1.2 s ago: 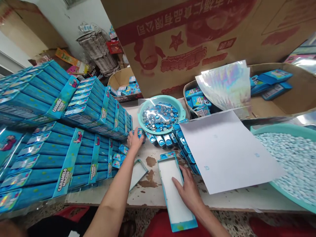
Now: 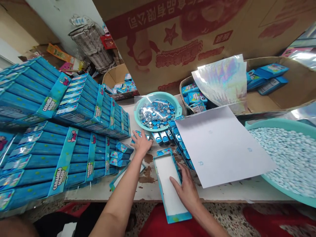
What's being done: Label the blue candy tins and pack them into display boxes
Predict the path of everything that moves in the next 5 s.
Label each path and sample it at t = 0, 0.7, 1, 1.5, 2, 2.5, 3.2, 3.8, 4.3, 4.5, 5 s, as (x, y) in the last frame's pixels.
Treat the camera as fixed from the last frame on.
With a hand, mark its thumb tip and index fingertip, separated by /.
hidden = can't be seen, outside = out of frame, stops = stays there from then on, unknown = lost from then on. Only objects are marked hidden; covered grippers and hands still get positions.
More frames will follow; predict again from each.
blue display box with white interior: (170, 186) (168, 186) (167, 186) (173, 194) (171, 193) (174, 193) (173, 191) (171, 187) (170, 186) (171, 189) (171, 189)
three blue candy tins: (142, 137) (130, 150) (129, 164) (168, 169) (164, 170) (165, 169) (167, 165) (169, 163) (169, 160) (168, 164) (168, 163)
left hand: (151, 139)/(142, 130) (127, 146)/(124, 137) (116, 162)/(135, 150) (171, 182)/(171, 156) (170, 184)/(171, 157) (182, 189)/(193, 179) (169, 189)/(151, 153) (162, 147)/(163, 147) (169, 179)/(158, 150) (162, 176)/(153, 152) (131, 142)/(116, 145)
right hand: (173, 175)/(177, 163) (174, 198)/(173, 182) (148, 162)/(152, 143) (184, 190)/(179, 186) (181, 188)/(178, 185) (183, 188)/(179, 177) (176, 176)/(177, 157) (180, 178)/(175, 159) (179, 176)/(176, 159) (174, 176)/(178, 159) (172, 181)/(179, 165)

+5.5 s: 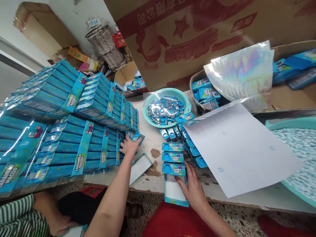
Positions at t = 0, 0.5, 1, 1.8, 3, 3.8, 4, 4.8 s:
pair of blue candy tins: (135, 138) (153, 138) (151, 139) (154, 137) (176, 181) (175, 171) stops
blue candy tin: (127, 155) (127, 155) (127, 155) (127, 155) (127, 155) (128, 149) (133, 158) (177, 186)
left hand: (140, 138)/(127, 134) (153, 144)/(152, 132) (152, 143)/(145, 140) (158, 141)/(152, 125) (176, 191)/(183, 172) (131, 146)/(123, 142) (131, 159)/(126, 147) (183, 208)/(190, 192)
right hand: (178, 174)/(183, 160) (178, 174)/(183, 160) (177, 174)/(183, 159) (178, 174)/(184, 160) (189, 197)/(187, 177) (182, 183)/(185, 163) (185, 188)/(186, 169) (186, 206)/(188, 179)

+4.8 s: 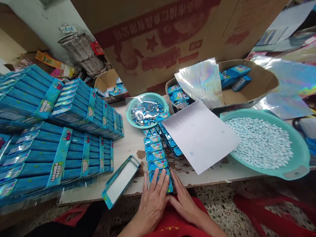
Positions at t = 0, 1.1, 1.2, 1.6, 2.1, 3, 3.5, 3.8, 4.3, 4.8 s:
blue candy tin: (160, 176) (161, 188) stops
holographic label sheet with white backing: (199, 135) (200, 137) (198, 139) (218, 136) (235, 168) (223, 176) (244, 134) (270, 133) stops
holographic label strip: hidden hidden hidden hidden hidden hidden (208, 134) (208, 140) (190, 169) (158, 199)
left hand: (166, 194)/(170, 177) (179, 117)/(171, 114) (178, 120)/(174, 116) (199, 128)/(198, 132) (212, 144)/(210, 152) (215, 145)/(218, 136) (205, 132)/(208, 134) (206, 141)/(209, 134) (194, 172)/(193, 178) (152, 202)/(154, 197)
right hand: (170, 195)/(170, 170) (237, 153)/(224, 151) (225, 149)/(218, 146) (294, 153)/outside (252, 137)/(246, 143) (223, 132)/(227, 140) (224, 102)/(222, 102) (210, 150)/(200, 139) (195, 167)/(196, 166) (162, 199)/(166, 204)

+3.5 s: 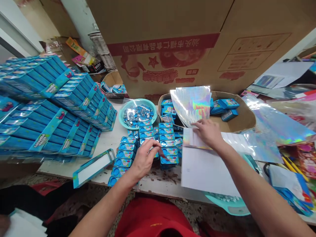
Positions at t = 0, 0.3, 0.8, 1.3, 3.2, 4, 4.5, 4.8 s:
holographic label sheet with white backing: (211, 161) (232, 168) (232, 168) (232, 168) (230, 154) (225, 140) (224, 134) (224, 135)
holographic label strip: (160, 149) (160, 154) (140, 173) (109, 189) (117, 183) stops
left hand: (158, 146)/(161, 149) (158, 154)/(163, 150) (139, 176)/(139, 181) (102, 190)/(107, 187) (211, 153)/(206, 146) (207, 145)/(211, 146) (211, 145)/(213, 148) (212, 145)/(212, 148)
right hand: (192, 127)/(193, 127) (155, 161)/(157, 151) (141, 172)/(145, 172) (111, 190)/(114, 195) unknown

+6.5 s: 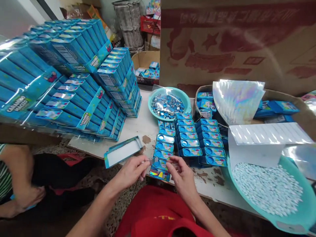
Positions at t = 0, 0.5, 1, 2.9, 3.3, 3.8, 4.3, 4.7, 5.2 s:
holographic label sheet with white backing: (264, 142) (264, 142) (264, 142) outside outside outside outside outside outside
left hand: (151, 162)/(147, 171) (150, 162)/(150, 169) (152, 158)/(151, 159) outside/(301, 165) (286, 204)/(253, 165) (216, 209)/(206, 183) (209, 215)/(207, 214) (212, 224)/(207, 207) outside
right hand: (167, 163)/(167, 160) (158, 163)/(162, 170) (162, 161)/(164, 167) outside outside outside outside outside outside

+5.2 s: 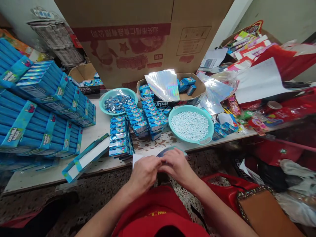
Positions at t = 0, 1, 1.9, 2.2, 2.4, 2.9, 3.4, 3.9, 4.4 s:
holographic label sheet with white backing: (158, 156) (167, 170) (174, 146) (193, 124) (191, 121) (191, 122) (188, 124) (186, 118) (181, 117)
holographic label strip: hidden hidden hidden hidden hidden hidden (196, 117) (210, 111) (156, 124)
left hand: (159, 165)/(162, 169) (146, 149)/(143, 153) (147, 134)/(147, 139) (192, 117)/(190, 118) (191, 113)/(191, 118) (195, 111)/(194, 116) (193, 113)/(191, 117) (198, 103)/(197, 101) (154, 122)/(157, 125)
right hand: (162, 167)/(162, 161) (191, 157)/(192, 160) (196, 135)/(194, 137) (201, 113)/(199, 116) (201, 108)/(199, 112) (200, 106)/(201, 114) (199, 117)/(195, 112) (215, 108)/(214, 111) (159, 120)/(160, 123)

